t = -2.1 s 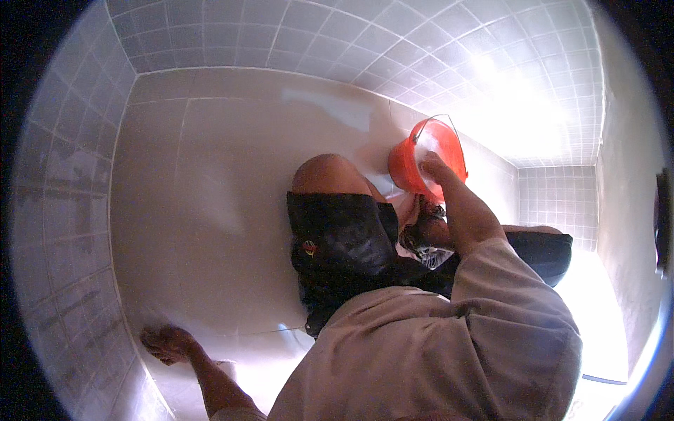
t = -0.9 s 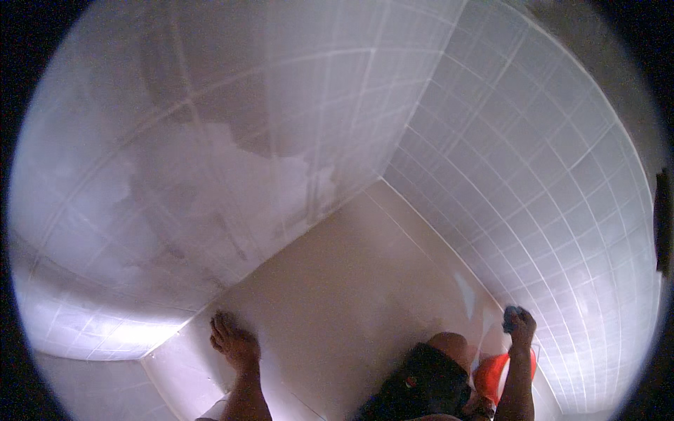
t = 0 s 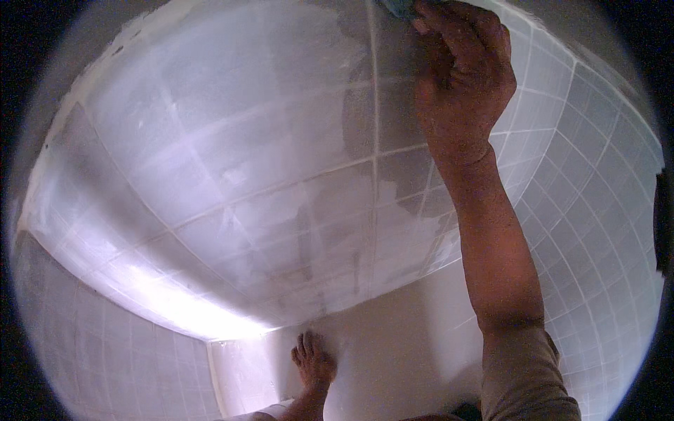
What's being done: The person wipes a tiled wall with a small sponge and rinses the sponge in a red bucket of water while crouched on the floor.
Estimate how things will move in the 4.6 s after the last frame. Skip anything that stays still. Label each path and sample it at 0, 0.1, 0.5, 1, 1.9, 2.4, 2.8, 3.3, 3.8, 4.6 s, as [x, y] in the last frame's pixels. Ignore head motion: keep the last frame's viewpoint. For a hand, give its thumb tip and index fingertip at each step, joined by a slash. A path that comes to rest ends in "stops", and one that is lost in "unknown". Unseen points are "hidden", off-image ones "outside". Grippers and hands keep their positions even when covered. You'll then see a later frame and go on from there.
small blue-green sponge: [399, 7] [225, 10] [191, 27] [168, 45] [129, 82] hidden hidden hidden hidden [252, 110]
right hand: [381, 20]/outside [302, 27]/outside [244, 11]/outside outside [148, 81]/[139, 63] [184, 57]/[170, 43] [170, 66]/[158, 52] [126, 114]/[118, 95] [121, 102]/[119, 80] [301, 150]/[265, 129]

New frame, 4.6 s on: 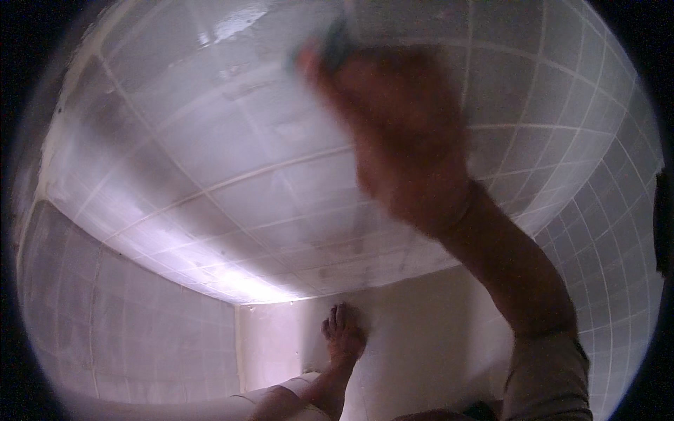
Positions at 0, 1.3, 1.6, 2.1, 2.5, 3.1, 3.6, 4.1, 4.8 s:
left hand: [358, 328]/[350, 307] [359, 327]/[346, 307] [355, 329]/[346, 308] [352, 328]/[345, 308] [346, 329]/[335, 309] [352, 326]/[345, 307] [351, 329]/[345, 308] [350, 326]/[343, 307] [346, 322]/[341, 307]

